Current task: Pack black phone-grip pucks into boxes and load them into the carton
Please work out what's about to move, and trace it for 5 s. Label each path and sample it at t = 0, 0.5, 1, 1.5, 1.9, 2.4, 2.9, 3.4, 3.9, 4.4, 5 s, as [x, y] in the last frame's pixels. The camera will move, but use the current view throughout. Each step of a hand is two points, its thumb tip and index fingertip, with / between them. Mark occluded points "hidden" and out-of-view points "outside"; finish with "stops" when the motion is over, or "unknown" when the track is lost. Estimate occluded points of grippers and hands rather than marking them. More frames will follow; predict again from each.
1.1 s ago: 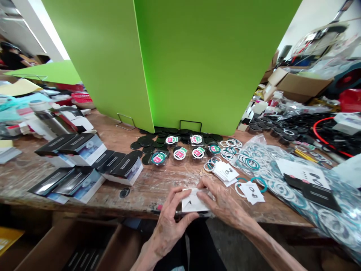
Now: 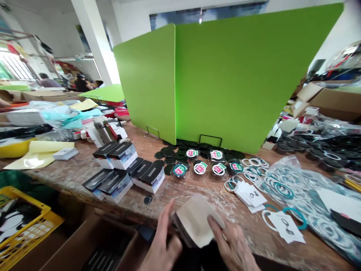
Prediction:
black and white product box: [195, 222] [151, 222] [161, 213] [181, 222] [198, 208] [206, 207] [220, 208] [220, 208] [220, 208] [220, 206] [223, 206]
black phone-grip puck with label: [180, 170] [179, 170] [190, 180] [197, 227] [203, 207] [206, 205] [220, 209] stops
flat black disc: hidden hidden hidden [184, 163] [184, 163] [184, 163] [182, 163] [178, 163] [218, 164] [222, 201] hidden
white instruction card: [252, 196] [252, 196] [252, 196] [252, 196] [252, 196] [252, 196] [252, 193] [256, 192] [226, 166] hidden hidden
left hand: [182, 229]/[176, 204] [151, 229]/[137, 207] [157, 232]/[148, 199] [181, 245]/[186, 202] [201, 223]/[194, 191] [210, 223]/[204, 199] [187, 165]/[185, 159] [185, 160]/[183, 162] [215, 158]/[211, 161] [214, 209]/[210, 197] [214, 213]/[210, 197]
right hand: [207, 239]/[198, 222] [176, 180]/[175, 163] [187, 189]/[180, 172] [195, 248]/[190, 214] [215, 213]/[208, 204] [219, 220]/[208, 210] [255, 195]/[258, 189] [265, 188]/[263, 188] [230, 163]/[228, 165] [237, 204]/[225, 197] [241, 208]/[237, 192]

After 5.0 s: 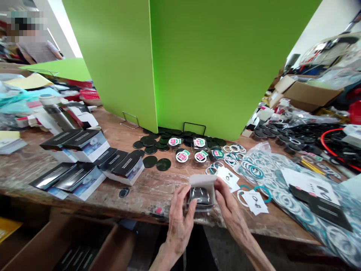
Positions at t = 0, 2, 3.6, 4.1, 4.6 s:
black and white product box: [202, 193] [92, 194] [98, 185] stops
black and white product box: [314, 196] hidden [226, 213] [215, 216] [220, 198]
left hand: [192, 202]/[189, 187] [91, 198]/[78, 194] unknown
right hand: [218, 193]/[215, 179] [103, 213]/[102, 194] [246, 216]/[244, 209] [218, 217]/[214, 214] [215, 209]/[207, 204]

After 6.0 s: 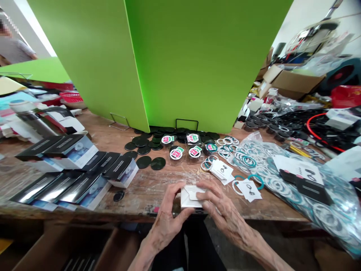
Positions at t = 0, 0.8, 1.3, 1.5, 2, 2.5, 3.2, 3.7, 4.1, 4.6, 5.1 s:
black and white product box: [192, 198] [188, 211] [167, 190] [170, 193] [175, 194] [174, 204] [187, 185] [199, 190] stops
black phone-grip puck with label: [211, 148] [211, 148] [209, 147] [207, 148] [211, 164] [195, 206] [197, 197] [198, 191] stops
flat black disc: [158, 163] [158, 163] [158, 163] [158, 163] [158, 163] [158, 163] [158, 163] [158, 163] [158, 164] [177, 157] [214, 157]
white instruction card: [222, 171] [222, 171] [222, 171] [222, 171] [222, 171] [222, 171] [222, 171] [222, 171] [222, 171] [215, 156] [226, 154]
left hand: [189, 208]/[186, 187] [171, 185]/[177, 185] [166, 200]/[151, 177] [165, 202]/[158, 180] [170, 207]/[166, 178] [173, 226]/[178, 187] unknown
right hand: [204, 200]/[197, 196] [211, 215]/[196, 204] [209, 155]/[208, 145] [206, 151]/[208, 141] [213, 170]/[206, 154] [199, 221]/[191, 197] [190, 195]/[182, 193] [224, 170]/[222, 162] [224, 169]/[227, 167] [222, 154]/[221, 156] [219, 161]/[216, 157]

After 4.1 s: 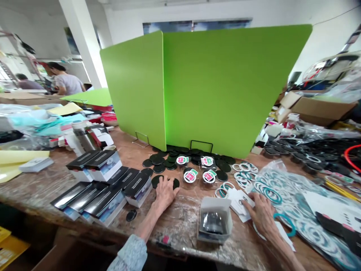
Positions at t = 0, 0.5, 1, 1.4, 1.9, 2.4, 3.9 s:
black and white product box: [214, 221] [214, 221] [214, 221] [214, 218] [214, 217] [214, 218] [216, 231]
flat black disc: [173, 184] [194, 179] [234, 186] [214, 213] [213, 213] hidden hidden
white instruction card: [241, 202] [234, 183] [248, 184] [218, 208] hidden hidden hidden
left hand: [179, 186]/[177, 181] [188, 173]/[189, 176] [209, 206]/[205, 194] [206, 223]/[202, 204] [205, 224]/[204, 205] [205, 224]/[204, 204] [213, 254]/[211, 220]
right hand: [244, 199]/[247, 198] [241, 183]/[240, 184] [239, 191]/[236, 186] [228, 216]/[215, 204] [225, 212]/[214, 207] [228, 216]/[218, 209] [226, 242]/[221, 221]

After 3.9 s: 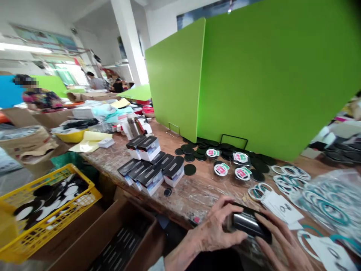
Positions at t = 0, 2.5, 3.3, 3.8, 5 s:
black and white product box: [248, 224] [162, 180] stops
black and white product box: hidden outside [263, 256] [251, 218] [246, 216]
left hand: [245, 242]/[244, 211] [244, 217]/[238, 211] [244, 232]/[240, 216] [247, 231]/[238, 211] [235, 226]/[233, 204]
right hand: [260, 237]/[255, 216] outside [283, 260]/[263, 241] [283, 229]/[261, 223] [256, 227]/[247, 212]

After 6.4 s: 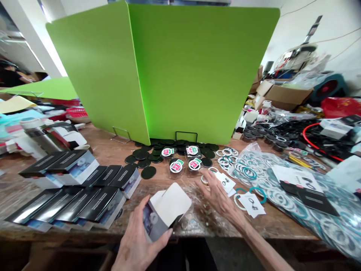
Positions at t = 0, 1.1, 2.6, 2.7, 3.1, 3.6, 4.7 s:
black and white product box: [166, 212] [166, 224] [198, 200] [197, 199] [197, 199] [197, 199] [196, 196]
black phone-grip puck with label: [195, 165] [191, 223] [197, 202] [197, 201] stops
flat black disc: [148, 172] [148, 172] [148, 172] [148, 172] [151, 174] [167, 167] [194, 195]
white instruction card: [225, 182] [225, 182] [225, 182] [225, 182] [225, 181] [229, 173] [199, 188]
left hand: [166, 227]/[149, 198] [164, 247]/[169, 201] [194, 218]/[182, 190] [182, 203]/[175, 182] [160, 171]/[158, 167] [164, 159]/[164, 160] [190, 204]/[187, 191]
right hand: [198, 184]/[195, 175] [200, 240]/[185, 217] [227, 182]/[227, 173] [226, 181]/[229, 174] [228, 180]/[229, 178] [235, 169]/[234, 172] [204, 193]/[193, 190]

